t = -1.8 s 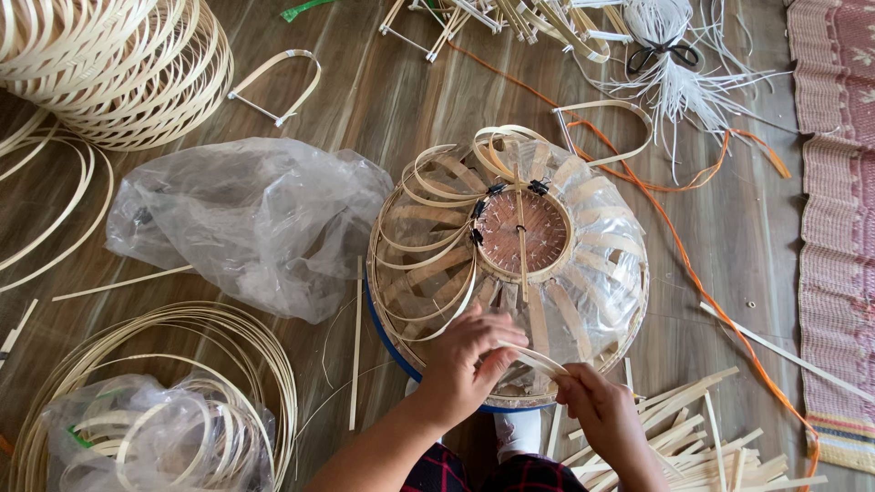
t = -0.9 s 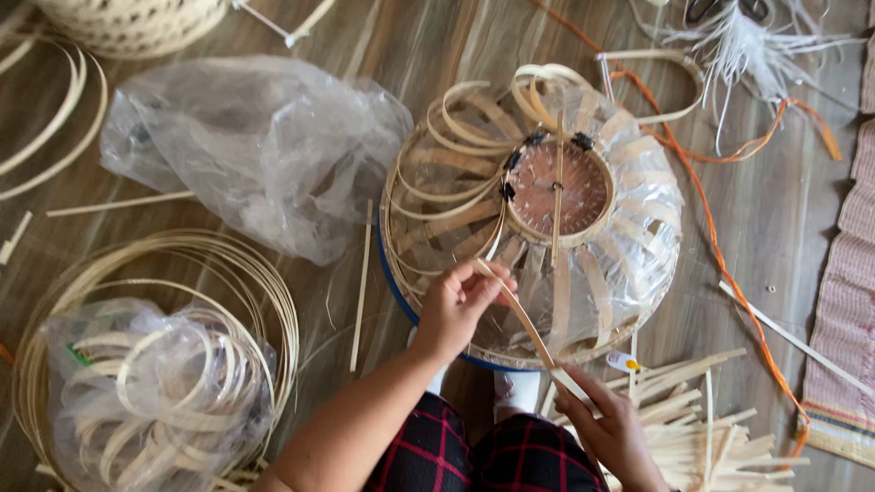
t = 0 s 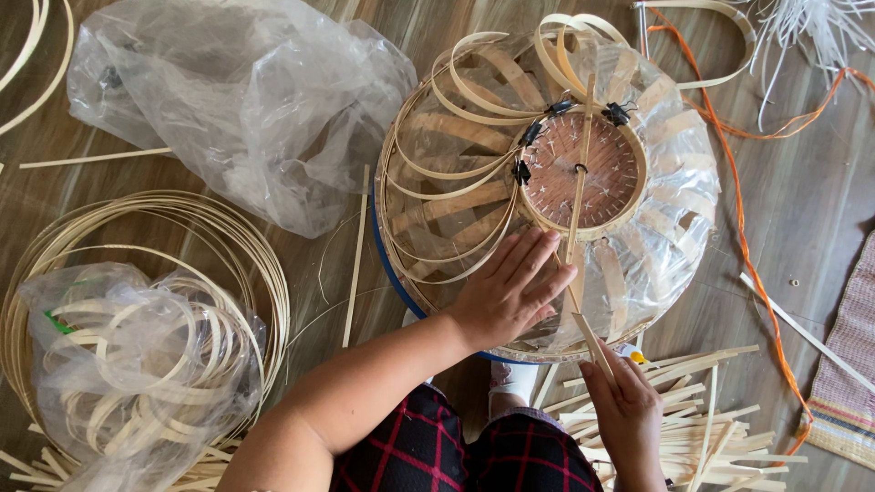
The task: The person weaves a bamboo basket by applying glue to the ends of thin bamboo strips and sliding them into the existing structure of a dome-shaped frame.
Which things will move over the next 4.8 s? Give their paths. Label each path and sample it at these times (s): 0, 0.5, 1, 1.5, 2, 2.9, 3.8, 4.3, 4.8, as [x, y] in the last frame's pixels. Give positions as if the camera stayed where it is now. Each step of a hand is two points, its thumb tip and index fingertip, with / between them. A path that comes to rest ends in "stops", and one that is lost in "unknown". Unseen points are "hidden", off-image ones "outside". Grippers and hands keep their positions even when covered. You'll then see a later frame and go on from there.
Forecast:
thin bamboo strip: [585, 331] [566, 331] [575, 364] [575, 360] [572, 361] [585, 371] [588, 376] [584, 367] [578, 366]
thin bamboo strip: [592, 340] [564, 367] [609, 303] [591, 284] [588, 276] [641, 341] [656, 364] [651, 361] [640, 344]
white glue bottle with yellow nozzle: [630, 354] [630, 354] [630, 354] [630, 354] [630, 354] [630, 354] [694, 389] outside [732, 307]
right hand: [585, 362]/[598, 337] [569, 379]/[577, 341] [625, 344]/[631, 319] [597, 310]/[595, 283] [599, 303]/[595, 276] [614, 369]/[673, 368] [667, 367]/[679, 374] [849, 411]/[869, 403] [711, 300]/[715, 278]

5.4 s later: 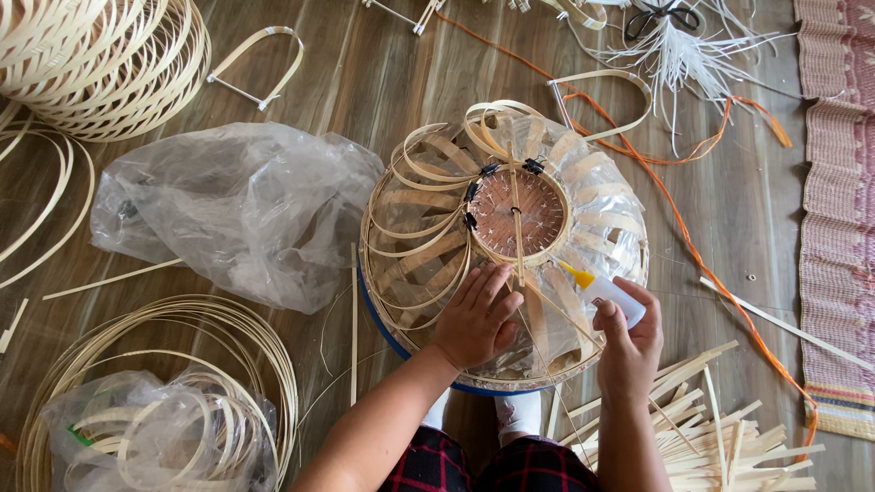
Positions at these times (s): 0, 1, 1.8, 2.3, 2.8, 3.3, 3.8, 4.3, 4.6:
thin bamboo strip: [552, 380] [549, 376] [547, 370] [548, 370] [545, 363] stops
thin bamboo strip: [588, 336] [577, 325] [569, 318] [624, 372] [617, 367] [618, 372] [622, 381] stops
white glue bottle with yellow nozzle: [610, 299] [598, 268] [585, 273] [546, 273] [534, 268] [536, 269] stops
right hand: [607, 303]/[617, 285] [599, 267]/[602, 251] [576, 273]/[591, 255] [527, 274]/[551, 254] [513, 269]/[536, 250] [513, 269]/[537, 255] stops

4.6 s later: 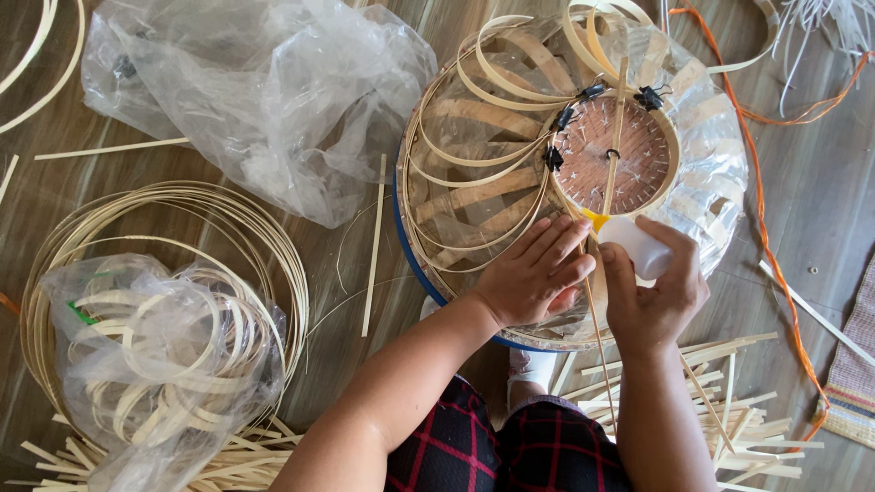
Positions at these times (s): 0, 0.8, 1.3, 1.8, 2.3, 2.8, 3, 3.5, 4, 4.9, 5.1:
thin bamboo strip: [599, 336] [605, 357] [634, 375] [638, 370] [641, 380] [627, 359] [619, 355] [624, 360] [626, 357] [618, 343] [616, 343]
thin bamboo strip: [692, 376] [676, 358] [707, 365] [711, 359] [701, 356] [696, 359] [690, 356] [694, 359] [652, 294] hidden hidden
white glue bottle with yellow nozzle: [632, 243] [864, 408] [695, 374] [655, 344] stops
black binder clip: hidden [665, 469] [665, 469] [665, 469] hidden hidden hidden [772, 489] hidden hidden hidden
left hand: [575, 287]/[589, 255] [575, 300]/[594, 267] [594, 307]/[605, 274] [604, 313]/[608, 277] [595, 301]/[612, 270] [590, 294]/[610, 264] [586, 293]/[608, 263] [590, 293]/[613, 261] [593, 295]/[607, 268] [591, 292]/[607, 253] [593, 293]/[607, 252]
right hand: [606, 240]/[644, 226] [843, 418]/[849, 401] [670, 368]/[688, 375] [660, 369]/[687, 360] [689, 479]/[690, 478] [594, 424]/[594, 411] [598, 425]/[597, 414] [793, 457]/[793, 448] [673, 246]/[674, 244] [568, 195]/[587, 195] [574, 187]/[586, 190]

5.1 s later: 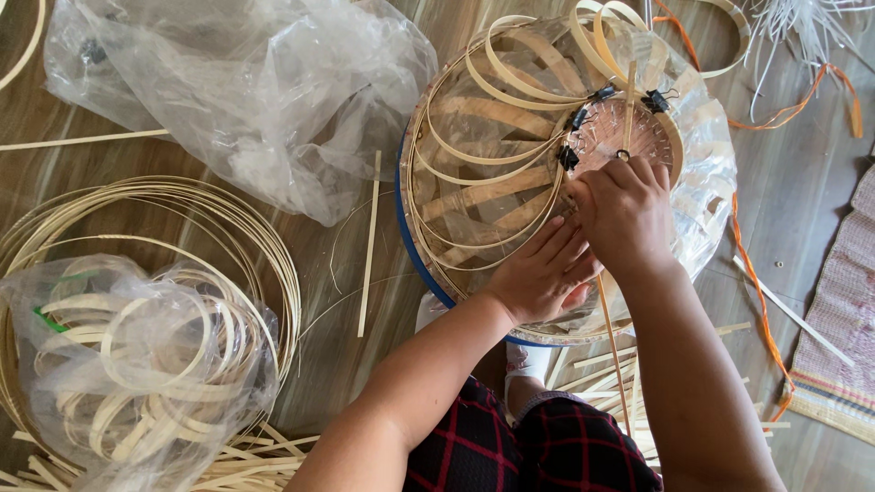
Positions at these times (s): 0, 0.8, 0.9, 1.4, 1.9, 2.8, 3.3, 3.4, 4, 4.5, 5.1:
dome-shaped bamboo basket frame: [567, 178] [567, 178] [567, 178] [573, 195] [605, 195] [591, 199] [580, 198] [580, 197] [580, 198] [572, 197] [583, 188]
thin bamboo strip: [611, 335] [602, 324] [602, 330] [631, 358] [675, 372] [618, 313] [619, 306] [620, 304] [621, 303] [616, 300] [620, 291]
left hand: [588, 286]/[603, 246] [586, 285]/[599, 263] [584, 285]/[597, 266] [613, 301]/[624, 288] [590, 329]/[616, 294] [464, 284]/[432, 254] [468, 277]/[439, 249] [469, 271]/[440, 245] [471, 270]/[437, 241] [469, 269]/[434, 239] [473, 291]/[434, 249]
right hand: [573, 182]/[584, 185] [681, 284]/[704, 262] [677, 292]/[699, 266] [685, 341]/[688, 322] outside/[664, 485] [502, 317]/[491, 296] [499, 315]/[487, 296] [498, 313]/[487, 294] [497, 314]/[486, 294] [494, 311]/[484, 296] [591, 289]/[604, 270]

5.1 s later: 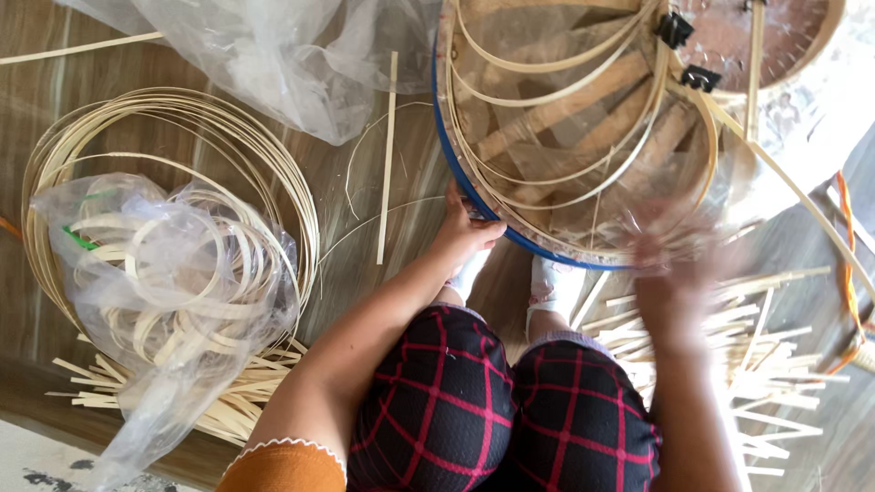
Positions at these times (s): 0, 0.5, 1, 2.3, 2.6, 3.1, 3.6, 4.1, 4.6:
dome-shaped bamboo basket frame: [643, 102] [617, 72] [621, 79] [651, 88] [631, 66] [633, 82] [630, 78] [636, 82] [629, 90]
thin bamboo strip: [673, 227] [654, 218] [657, 232] [662, 230] [702, 248] [750, 273] [760, 269] outside outside
thin bamboo strip: [807, 202] [720, 242] [772, 254] [679, 232] [693, 240] [707, 254] [714, 258] [781, 292] [802, 303]
left hand: [503, 223]/[461, 177] [501, 221]/[469, 184] [502, 217]/[476, 189] [506, 214]/[465, 182] [504, 213]/[489, 182] [503, 222]/[483, 187] [510, 228]/[490, 203] [491, 209]/[477, 197] [493, 209]/[477, 198]
right hand: [643, 224]/[663, 201] [737, 397]/[718, 346] [602, 315]/[609, 300] [554, 256]/[541, 234] [555, 270]/[538, 232] [543, 268]/[539, 237] [538, 266]/[535, 237] [556, 282]/[540, 245] [546, 281]/[529, 248]

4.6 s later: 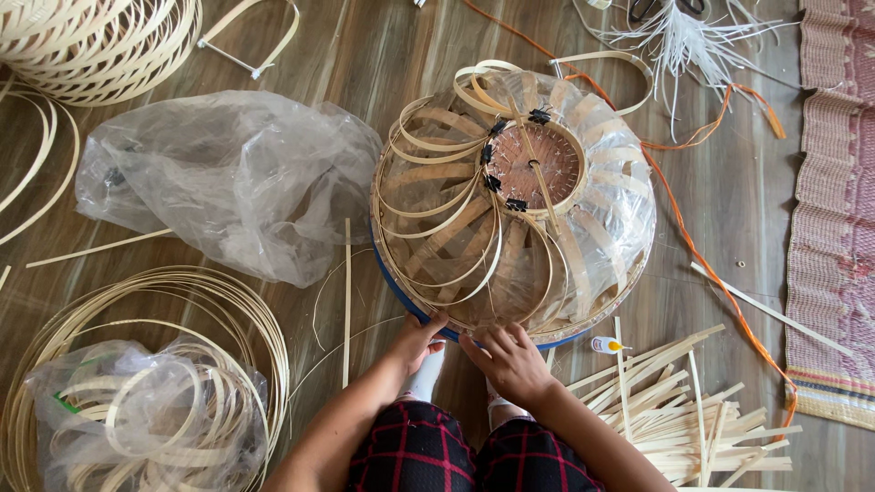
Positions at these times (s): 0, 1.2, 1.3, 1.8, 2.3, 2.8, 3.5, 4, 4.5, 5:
dome-shaped bamboo basket frame: [513, 208] [510, 206] [510, 207] [513, 208] [512, 208] [502, 230] [493, 228] [496, 225] [500, 235] [495, 228]
thin bamboo strip: [537, 303] [538, 305] [537, 306] [540, 303] [442, 295] stops
thin bamboo strip: [554, 309] [554, 312] [554, 312] [556, 309] [455, 309] stops
left hand: [443, 313]/[432, 307] [436, 306]/[436, 311] [436, 308]/[434, 310] [432, 304]/[432, 308] [414, 296]/[409, 291] [365, 258]/[366, 247] [358, 272]/[371, 272] [357, 277]/[370, 271] [356, 276]/[370, 267] [355, 279]/[370, 274]
right hand: [485, 361]/[463, 334] [494, 360]/[474, 331] [493, 359]/[475, 331] [580, 315]/[591, 300] [594, 298]/[607, 288] [532, 370]/[542, 339] [579, 356]/[574, 345] [575, 307]/[586, 287] [577, 332]/[590, 310] [655, 426]/[673, 424]

